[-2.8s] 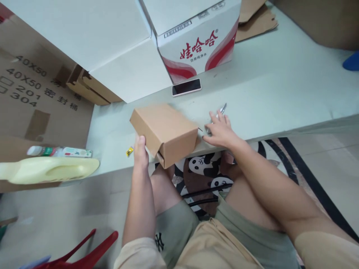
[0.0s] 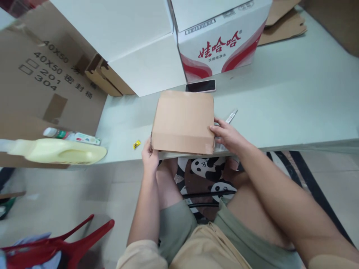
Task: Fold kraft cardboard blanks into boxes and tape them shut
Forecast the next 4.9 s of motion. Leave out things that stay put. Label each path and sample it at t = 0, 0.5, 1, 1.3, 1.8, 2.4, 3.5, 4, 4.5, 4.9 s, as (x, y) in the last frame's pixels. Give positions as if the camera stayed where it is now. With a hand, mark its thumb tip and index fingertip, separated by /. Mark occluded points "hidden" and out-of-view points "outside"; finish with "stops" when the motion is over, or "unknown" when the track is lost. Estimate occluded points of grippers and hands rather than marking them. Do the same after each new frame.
kraft cardboard box: (183, 123) (189, 146) (196, 172) (175, 133) (197, 125) (292, 30) stops
kraft cardboard box: (118, 80) (118, 80) (118, 80) (118, 80) (118, 80) (118, 80) (118, 80) (118, 80) (125, 87) (159, 103)
white utility knife: (229, 119) (229, 119) (229, 119) (229, 119) (229, 119) (229, 119) (217, 136) (126, 103) (93, 93) (125, 121)
right hand: (209, 126)/(207, 119) (219, 117)/(219, 115) (211, 120)/(207, 126) (215, 116)/(207, 126) (238, 127)/(238, 133) (294, 54)/(304, 49) (228, 131)/(225, 130) (144, 107)/(143, 106) (109, 96)/(112, 97) (146, 113)/(149, 116)

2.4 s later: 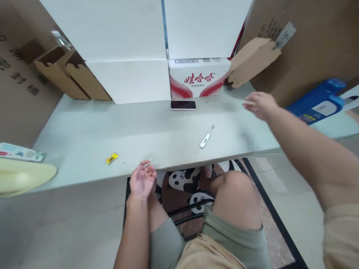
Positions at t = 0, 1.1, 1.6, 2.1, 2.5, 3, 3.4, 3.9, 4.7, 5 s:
kraft cardboard box: (88, 78) (88, 78) (88, 78) (100, 92) (145, 114) (175, 137) (175, 137) (173, 141) (162, 140) (152, 134)
white utility knife: (207, 137) (209, 146) (145, 103) (86, 87) (168, 116) (209, 165) (196, 150) (205, 145) (220, 136) (190, 141)
left hand: (140, 165)/(147, 162) (121, 143)/(126, 143) (86, 144)/(90, 144) (77, 145)/(79, 145) (76, 142)/(83, 140) (129, 127)/(122, 117) (133, 127)/(130, 123) (140, 129)/(128, 116) (127, 128)/(131, 122) (116, 128)/(119, 122)
right hand: (247, 97)/(252, 95) (210, 143)/(206, 143) (134, 116)/(133, 115) (83, 99)/(88, 100) (143, 122)/(145, 125) (173, 152)/(181, 159) (184, 139)/(182, 139) unknown

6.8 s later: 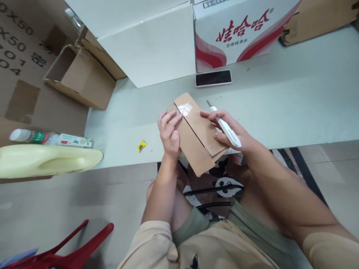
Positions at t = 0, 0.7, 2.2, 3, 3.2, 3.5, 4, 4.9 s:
kraft cardboard box: (197, 133) (209, 132) (205, 131) (180, 127) (173, 118) (195, 115) (199, 108) (210, 103)
white utility knife: (225, 128) (239, 121) (213, 127) (241, 108) (232, 109) (239, 114) (249, 122) hidden
left hand: (175, 132)/(181, 116) (191, 133)/(194, 119) (192, 132)/(192, 119) (152, 120)/(155, 111) (144, 117)/(153, 112) (160, 117)/(166, 111) (170, 118)/(179, 117) (185, 131)/(174, 108)
right hand: (211, 137)/(209, 121) (222, 119)/(217, 110) (208, 131)/(199, 124) (230, 123)/(233, 115) (227, 121)/(221, 121) (229, 125)/(219, 109) (215, 127)/(220, 111) (236, 109)/(233, 110)

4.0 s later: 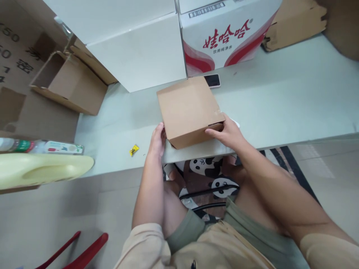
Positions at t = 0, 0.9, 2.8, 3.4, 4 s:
kraft cardboard box: (189, 111) (198, 106) (192, 130) (153, 111) (156, 110)
white utility knife: (236, 123) hidden hidden (221, 114) (214, 120)
left hand: (161, 122)/(170, 121) (176, 135)/(165, 112) (158, 128)/(153, 123) (125, 119)/(126, 128) (134, 118)/(134, 122)
right hand: (205, 130)/(209, 114) (223, 112)/(221, 112) (229, 106)/(211, 117) (223, 119)/(224, 112) (216, 127)/(208, 121)

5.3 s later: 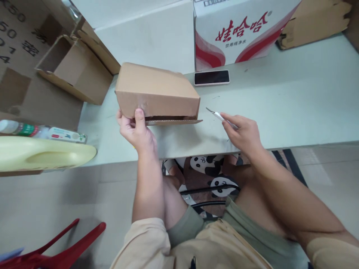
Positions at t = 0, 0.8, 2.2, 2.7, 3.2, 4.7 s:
kraft cardboard box: (158, 93) (184, 114) (192, 117) (184, 126) (199, 139) outside
white utility knife: (224, 120) (231, 115) stops
left hand: (140, 110)/(135, 106) (150, 112)/(149, 120) (158, 121)/(160, 119) unknown
right hand: (224, 122)/(219, 115) (220, 122)/(223, 108) (226, 114)/(221, 114) (241, 114)/(226, 117) (231, 113)/(224, 106) (295, 57)/(305, 56)

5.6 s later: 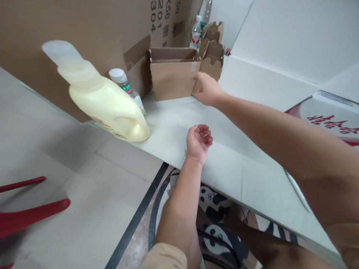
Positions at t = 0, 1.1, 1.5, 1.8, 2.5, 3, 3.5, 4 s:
kraft cardboard box: (174, 73) (293, 168) (299, 202) (288, 195) (280, 186) (246, 164) (304, 158) (267, 168)
left hand: (198, 125)/(206, 129) (218, 125)/(217, 128) (295, 160)/(278, 144) (293, 151)/(275, 144) (289, 160)/(282, 150) (245, 135)/(244, 132) unknown
right hand: (197, 94)/(190, 82) (338, 203)/(310, 186) outside/(333, 224) (331, 248)/(337, 221) (341, 220)/(322, 198) (330, 197)/(309, 179) (340, 208)/(334, 181) (331, 202)/(308, 185)

